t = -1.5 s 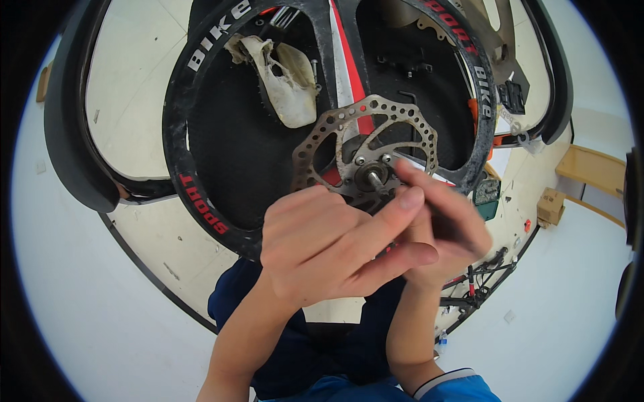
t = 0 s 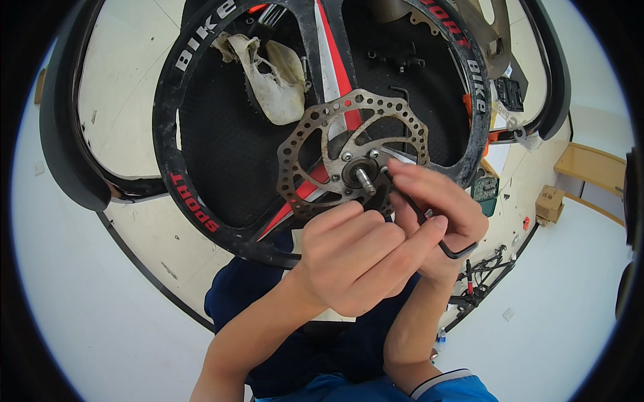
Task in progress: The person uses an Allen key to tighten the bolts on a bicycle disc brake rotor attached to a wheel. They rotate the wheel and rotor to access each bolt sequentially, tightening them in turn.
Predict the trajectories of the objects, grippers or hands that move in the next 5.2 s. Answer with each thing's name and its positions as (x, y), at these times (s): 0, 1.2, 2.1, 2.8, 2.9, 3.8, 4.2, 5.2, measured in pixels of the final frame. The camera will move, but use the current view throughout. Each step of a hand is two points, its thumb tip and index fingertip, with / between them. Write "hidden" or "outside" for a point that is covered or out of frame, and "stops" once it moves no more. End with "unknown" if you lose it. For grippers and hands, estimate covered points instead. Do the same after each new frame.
black L-shaped Allen key: (423, 217) (421, 217) (417, 207) (416, 198) (418, 199) (410, 205) (425, 214) (421, 215)
left hand: (409, 233)/(431, 222) (390, 225)/(430, 231) (393, 219)/(424, 210) (402, 220)/(419, 200) (398, 225)/(417, 209) (399, 228)/(418, 220) (398, 252)/(440, 238) (404, 241)/(437, 225)
right hand: (385, 195)/(397, 177) (387, 198)/(412, 195) (372, 188)/(401, 172) (385, 189)/(404, 168) (387, 192)/(409, 178) (382, 189)/(394, 173) (390, 198)/(412, 181) (392, 199)/(402, 181)

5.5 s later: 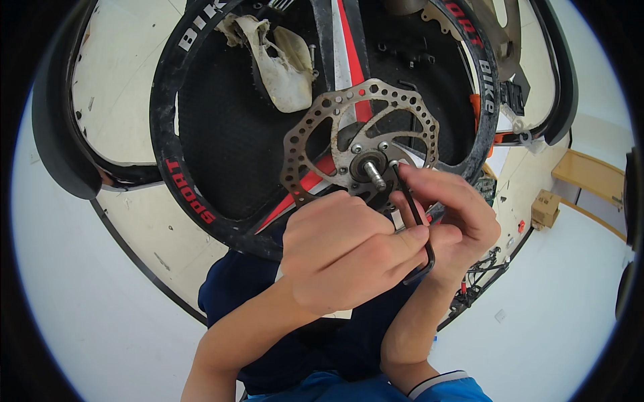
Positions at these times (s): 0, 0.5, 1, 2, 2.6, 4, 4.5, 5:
black L-shaped Allen key: (416, 214) (428, 216) (428, 211) (438, 207) (433, 203) (420, 167) (407, 163) (408, 164)
left hand: (419, 231)/(421, 228) (412, 236)/(435, 231) (423, 241)/(442, 218) (410, 225)/(430, 205) (414, 221)/(436, 209) (339, 108)/(329, 84) (367, 107)/(341, 79) (364, 103)/(342, 82)
right hand: (402, 192)/(413, 174) (397, 202)/(409, 179) (404, 199)/(420, 185) (391, 184)/(423, 187) (410, 194)/(420, 173) (428, 181)/(434, 176) (412, 175)/(425, 166) (435, 167)/(432, 162)

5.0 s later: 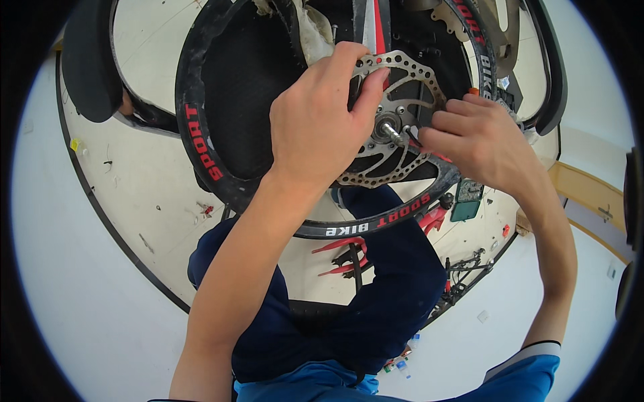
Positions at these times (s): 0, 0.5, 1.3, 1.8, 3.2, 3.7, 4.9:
black L-shaped Allen key: (415, 140) (421, 142) (422, 137) (417, 137) (414, 133) (415, 135) (393, 164)
left hand: (383, 78)/(365, 57) (381, 78)/(366, 60) (381, 76)/(376, 53) (384, 75)/(378, 53) (381, 74)/(372, 51) (381, 74)/(372, 51) (382, 75)/(369, 56)
right hand: (439, 144)/(438, 138) (432, 153)/(438, 145) (427, 150)/(440, 143) (422, 149)/(430, 141) (407, 140)/(418, 150) (413, 142)/(423, 146) (366, 181)/(346, 199)

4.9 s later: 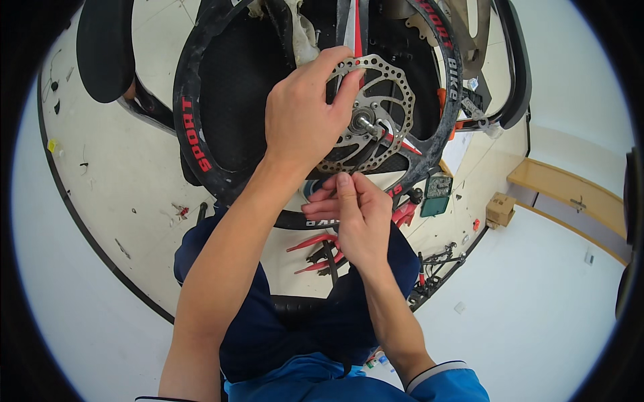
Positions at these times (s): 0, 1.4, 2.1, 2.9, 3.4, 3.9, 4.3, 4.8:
black L-shaped Allen key: (368, 156) (395, 142) (401, 125) (391, 136) (385, 138) (407, 133) (394, 119) (396, 113)
right hand: (344, 172)/(324, 189) (406, 167)/(394, 181) (424, 141)/(424, 164) (392, 163)/(378, 183) (377, 165)/(359, 184) (432, 146)/(434, 160) (420, 128)/(431, 140) (422, 112)/(436, 122)

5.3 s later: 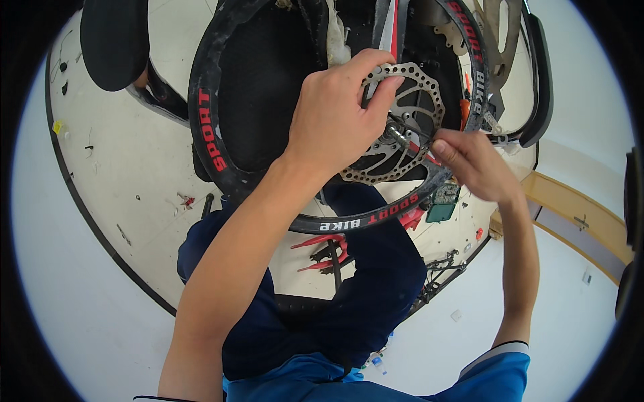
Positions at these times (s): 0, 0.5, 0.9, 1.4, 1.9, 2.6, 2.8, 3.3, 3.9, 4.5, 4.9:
black L-shaped Allen key: (414, 130) (404, 136) (405, 136) (435, 129) (427, 120) (423, 111) (421, 95) (425, 108) (423, 115) (424, 120) (415, 131)
right hand: (433, 142)/(444, 156) (411, 159)/(419, 170) (403, 159)/(412, 168) (454, 137)/(470, 136) (449, 127)/(459, 122) (447, 114)/(455, 105) (450, 95)/(456, 83) (458, 102)/(459, 90) (441, 122)/(456, 121) (445, 142)/(444, 138) (433, 144)/(433, 143)

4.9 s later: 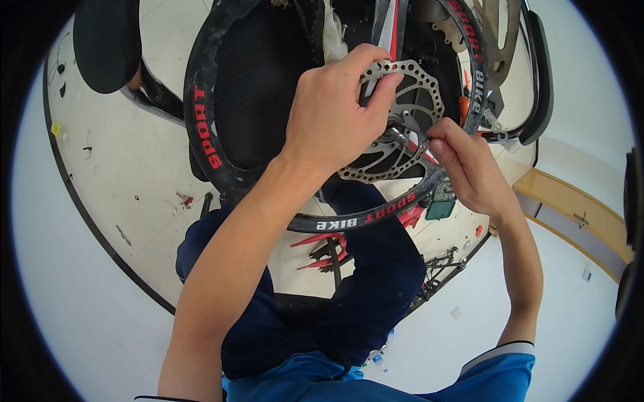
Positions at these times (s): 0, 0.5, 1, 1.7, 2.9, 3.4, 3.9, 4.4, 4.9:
black L-shaped Allen key: (413, 130) (413, 121) (413, 118) (414, 108) (432, 73) (448, 124) (446, 171) (430, 146) (415, 123)
left hand: (396, 80)/(386, 63) (396, 79)/(385, 65) (396, 79)/(386, 64) (393, 80)/(383, 63) (396, 83)/(390, 63) (400, 98)/(417, 62) (415, 171)/(435, 158) (383, 124)/(409, 107) (380, 126)/(389, 109)
right hand: (431, 142)/(431, 142) (435, 133)/(432, 127) (434, 123)/(431, 116) (437, 104)/(435, 102) (467, 46)/(453, 54) (458, 116)/(438, 132) (499, 152)/(484, 149) (493, 98)/(483, 131) (475, 95)/(464, 122)

